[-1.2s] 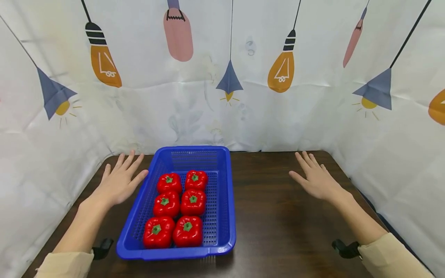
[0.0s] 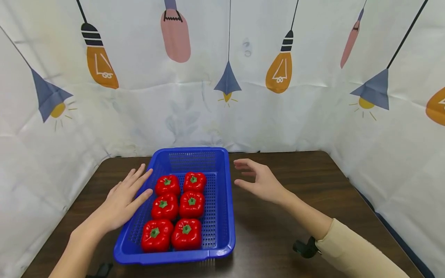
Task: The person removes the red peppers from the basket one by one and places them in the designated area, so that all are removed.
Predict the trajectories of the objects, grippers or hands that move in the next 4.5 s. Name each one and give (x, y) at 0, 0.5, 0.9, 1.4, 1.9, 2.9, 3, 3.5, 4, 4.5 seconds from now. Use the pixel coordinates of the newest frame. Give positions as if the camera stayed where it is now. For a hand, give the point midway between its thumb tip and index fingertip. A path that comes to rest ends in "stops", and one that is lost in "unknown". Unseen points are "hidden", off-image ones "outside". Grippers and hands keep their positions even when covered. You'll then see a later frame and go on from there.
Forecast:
red bell pepper: (195, 182) (195, 182) (195, 182) (195, 182) (195, 182) (189, 181) (188, 181) (190, 173) (193, 172) (206, 174)
left hand: (142, 182) (144, 192) (142, 204) (135, 221) (132, 233) stops
right hand: (227, 173) (200, 179) (190, 179) (189, 179) (188, 180) (180, 181) (180, 180) (182, 173) (185, 170) (201, 173)

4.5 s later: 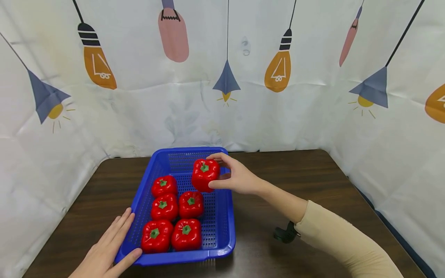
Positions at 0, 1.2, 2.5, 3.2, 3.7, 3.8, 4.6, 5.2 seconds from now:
red bell pepper: (205, 175) (248, 171) (245, 181) stops
right hand: (200, 173) (247, 168) (243, 179) (245, 178) (245, 171) (244, 169) (217, 177) (189, 194)

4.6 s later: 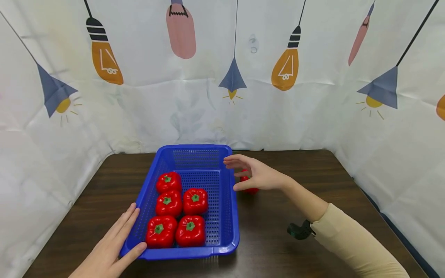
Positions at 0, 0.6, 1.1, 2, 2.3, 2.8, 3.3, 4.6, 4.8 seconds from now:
red bell pepper: (195, 202) (195, 202) (195, 202) (194, 202) (194, 202) (194, 197) (199, 188) (233, 168) (240, 167)
right hand: (222, 175) (194, 192) (185, 195) (184, 202) (182, 204) (184, 196) (188, 184) (227, 163) (233, 162)

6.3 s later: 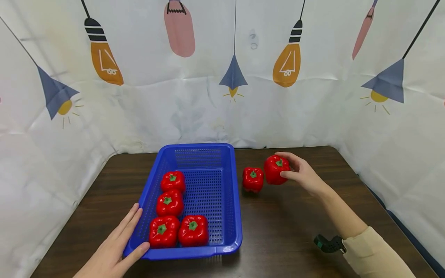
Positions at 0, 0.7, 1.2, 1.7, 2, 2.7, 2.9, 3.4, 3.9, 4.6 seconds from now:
red bell pepper: (277, 170) (275, 177) stops
right hand: (273, 164) (271, 174) (270, 175) (275, 169) (274, 160) (246, 160) (239, 164) (225, 171) (213, 182) (195, 202)

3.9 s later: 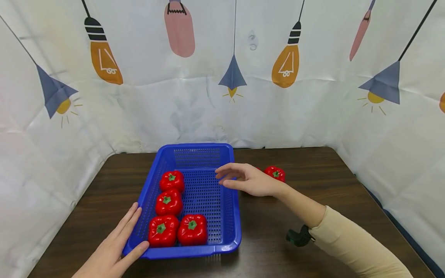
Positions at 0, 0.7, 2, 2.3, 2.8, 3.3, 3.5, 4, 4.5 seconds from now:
red bell pepper: (193, 230) (193, 230) (193, 230) (193, 230) (192, 230) (196, 229) (197, 229) (195, 226) (192, 221)
right hand: (213, 181) (195, 201) (186, 219) (184, 223) (185, 229) (189, 230) (191, 230) (188, 228) (184, 222)

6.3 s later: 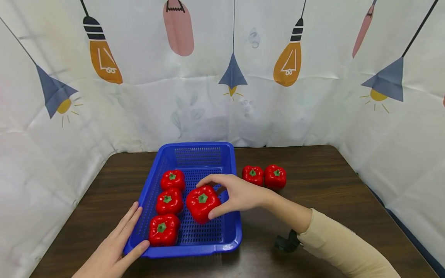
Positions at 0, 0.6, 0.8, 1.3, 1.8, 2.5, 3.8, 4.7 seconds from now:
red bell pepper: (203, 204) (216, 194) (221, 190) (238, 178) (250, 175) (257, 172) (280, 171) (290, 172)
right hand: (195, 204) (209, 193) (215, 189) (232, 177) (245, 173) (253, 169) (278, 168) (287, 170)

